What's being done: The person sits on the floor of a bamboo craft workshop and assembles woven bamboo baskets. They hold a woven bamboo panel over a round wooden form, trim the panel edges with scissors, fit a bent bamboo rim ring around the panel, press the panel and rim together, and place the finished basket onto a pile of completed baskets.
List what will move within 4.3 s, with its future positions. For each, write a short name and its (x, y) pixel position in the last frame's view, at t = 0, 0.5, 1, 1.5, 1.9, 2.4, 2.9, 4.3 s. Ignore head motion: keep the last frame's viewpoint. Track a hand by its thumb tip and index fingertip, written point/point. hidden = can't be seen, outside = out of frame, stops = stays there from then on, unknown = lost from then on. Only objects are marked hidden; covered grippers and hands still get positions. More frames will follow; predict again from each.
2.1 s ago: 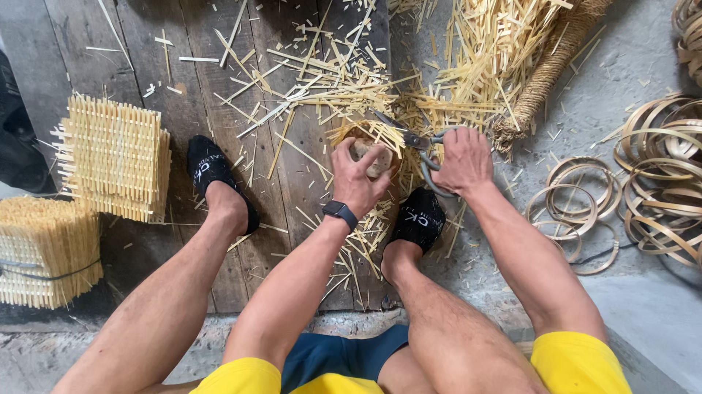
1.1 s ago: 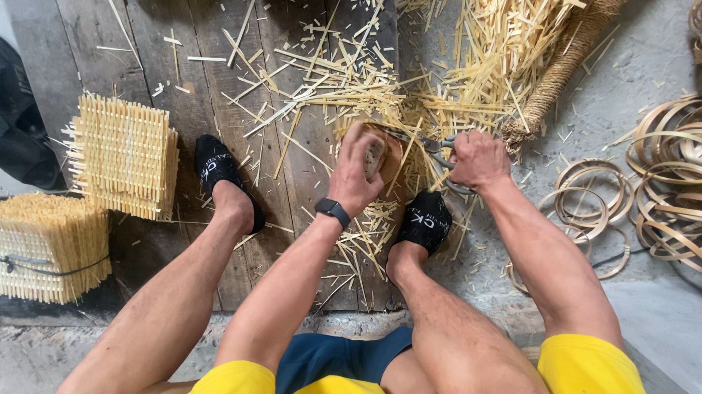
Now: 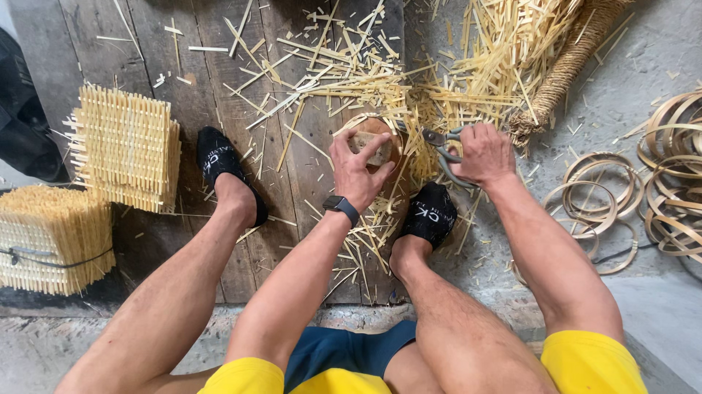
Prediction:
large metal scissors: (438, 142) (444, 139) (441, 145) (438, 142) (467, 135) (488, 126) stops
round wooden form with handle: (372, 146) (376, 145) (375, 147) (374, 147) (374, 149) (384, 170) (379, 153) (399, 152)
round woven bamboo basket: (371, 146) (373, 145) (373, 145) (373, 147) (374, 148) (384, 156) (377, 163) (388, 136)
left hand: (389, 167)/(384, 135) (378, 175)/(392, 151) (373, 176)/(392, 154) (389, 171)/(358, 120) (380, 157)/(347, 108) (376, 138)/(378, 129) (349, 145)/(356, 144) (373, 118)/(378, 121)
right hand: (455, 147)/(469, 141) (469, 145)/(474, 147) (469, 150)/(472, 154) (458, 152)/(466, 144) (471, 145)/(487, 153) (410, 158)/(411, 152) (407, 167)/(404, 168) (392, 157)/(391, 161)

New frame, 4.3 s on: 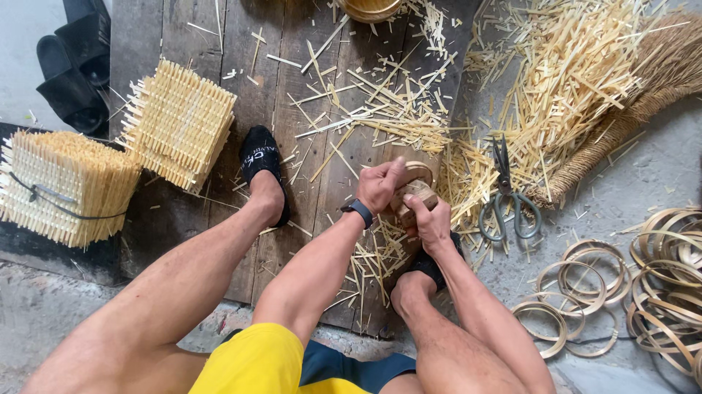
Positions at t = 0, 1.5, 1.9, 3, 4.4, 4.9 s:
round wooden form with handle: (415, 195) (398, 186) (396, 183) (397, 185) hidden hidden
round woven bamboo basket: (408, 178) outside stops
woven bamboo panel: (181, 120) (181, 120) (181, 113) (216, 117) (390, 191) (388, 188)
woven bamboo panel: hidden hidden hidden (210, 123) (219, 112) (219, 112)
left hand: (403, 159)/(404, 163) (262, 123)/(232, 92) (221, 143)/(202, 131) (236, 158)/(218, 122) (360, 184)/(345, 165) (356, 179)/(349, 169)
right hand: (410, 197)/(407, 200) (413, 197)/(410, 191) (420, 200)/(413, 206) (437, 212)/(429, 211) (411, 196)/(418, 187) (405, 191)/(414, 192)

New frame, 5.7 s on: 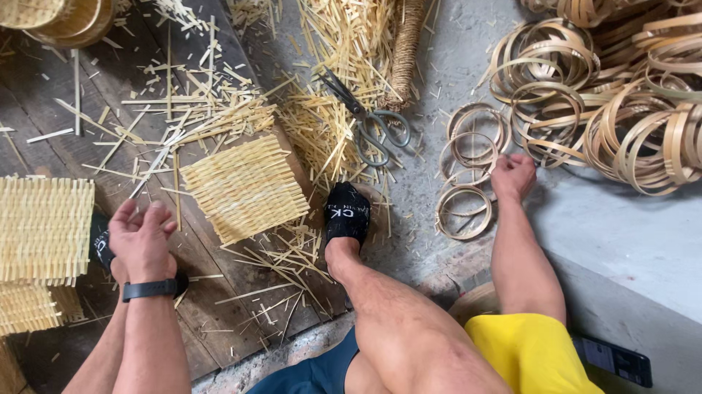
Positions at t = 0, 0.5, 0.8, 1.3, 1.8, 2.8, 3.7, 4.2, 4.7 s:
bent bamboo rim ring: (464, 211) (464, 197) (478, 143) (503, 120) (279, 284) (188, 186) (224, 203) (257, 181) (258, 184)
left hand: (158, 208)/(135, 203) (153, 211)/(129, 201) (155, 207)/(131, 197) (254, 177)/(257, 167) (274, 161)/(291, 154) (121, 154)/(158, 166) (187, 148)/(200, 154) (243, 172)/(238, 166) (238, 171)/(231, 167)
right hand: (498, 157)/(508, 154) (479, 194)/(487, 196) (494, 152)/(499, 165) (477, 110)/(489, 124) (326, 214)/(327, 174) (242, 109)/(236, 122) (293, 147)/(286, 147) (307, 148)/(309, 138) (301, 149)/(303, 140)

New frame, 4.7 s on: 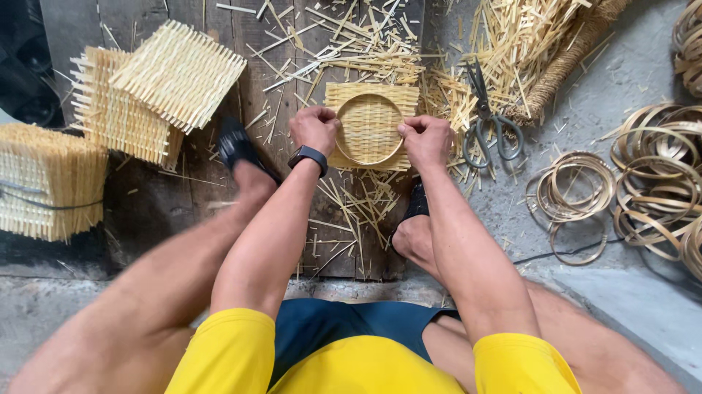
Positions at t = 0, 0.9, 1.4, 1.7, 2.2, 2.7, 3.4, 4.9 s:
large metal scissors: (486, 118) (486, 118) (486, 118) (486, 118) (486, 118) (486, 118) (480, 142) (436, 138)
round wooden form with handle: hidden hidden hidden hidden hidden hidden (356, 132) (382, 135)
woven bamboo panel: (371, 125) (371, 125) (379, 123) (380, 124) (377, 125) (373, 125) (364, 112) (391, 116)
bent bamboo rim ring: (370, 129) (375, 130) (378, 132) (380, 138) (376, 141) (367, 128) (354, 131) (380, 133)
left hand: (337, 119)/(333, 113) (343, 112)/(337, 113) (384, 106)/(383, 94) (382, 96)/(380, 95) (380, 97)/(371, 104) (375, 113)/(372, 93) (377, 146)/(350, 113) (375, 160)/(391, 121)
right hand: (400, 126)/(406, 120) (404, 125)/(409, 120) (377, 158)/(374, 177) (369, 163)/(370, 179) (397, 119)/(400, 129) (500, 79)/(507, 80) (476, 169)/(483, 158) (462, 150)/(467, 142)

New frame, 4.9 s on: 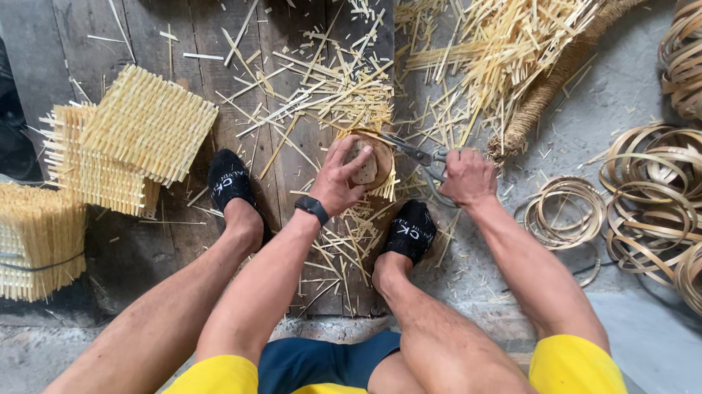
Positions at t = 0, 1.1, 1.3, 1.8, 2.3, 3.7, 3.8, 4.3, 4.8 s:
woven bamboo panel: (367, 156) (361, 159) (362, 161) (360, 159) (357, 160) (358, 165) (360, 167) (355, 166) (358, 171)
left hand: (360, 187)/(373, 150) (352, 180)/(364, 143) (351, 180)/(375, 150) (371, 189)/(378, 156) (374, 192)/(375, 158) (367, 195)/(373, 167) (363, 196)/(380, 176) (360, 196)/(371, 173) (359, 203)/(377, 188)
right hand: (450, 170)/(455, 163) (439, 166)/(453, 161) (439, 165)/(446, 157) (431, 177)/(451, 153) (431, 177)/(450, 160) (433, 177)/(453, 159) (423, 177)/(446, 158) (440, 170)/(453, 173) (436, 179)/(446, 167)

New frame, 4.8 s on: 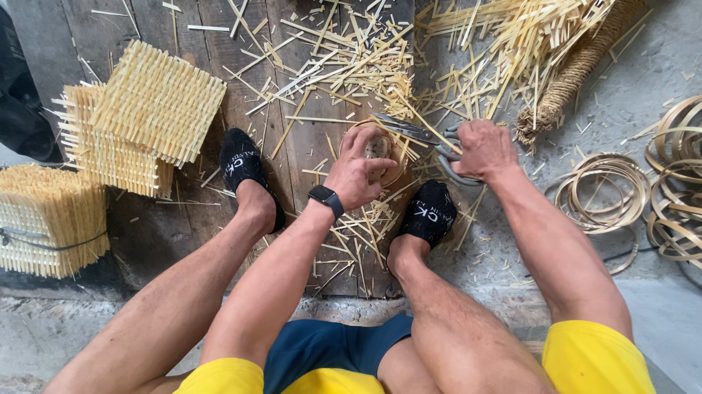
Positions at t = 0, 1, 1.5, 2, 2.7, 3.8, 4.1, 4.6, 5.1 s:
large metal scissors: (437, 141) (490, 108) stops
round wooden form with handle: (375, 149) (378, 165) (381, 167) (378, 158) (381, 184) (377, 154) (378, 148) (420, 158) (414, 164)
woven bamboo panel: (374, 149) (379, 159) (381, 166) (379, 160) (377, 168) (373, 135) (372, 130) (334, 143) outside
bent bamboo rim ring: (374, 150) (379, 159) (381, 166) (379, 160) (377, 168) (373, 135) (372, 130) (334, 143) outside
left hand: (375, 182)/(394, 167) (374, 131)/(375, 126) (375, 130)/(374, 130) (357, 175)/(363, 175) (370, 183)/(371, 157) (361, 135)/(358, 120) (354, 134)/(349, 116) (319, 98)/(320, 117) (312, 71)/(328, 90)
right hand: (457, 156)/(469, 143) (420, 136)/(428, 132) (406, 159)/(410, 156) (401, 172)/(401, 174) (406, 172)/(392, 155) (359, 172)/(385, 139) (363, 164)/(384, 144) (442, 162)/(434, 157) (428, 164)/(423, 159)

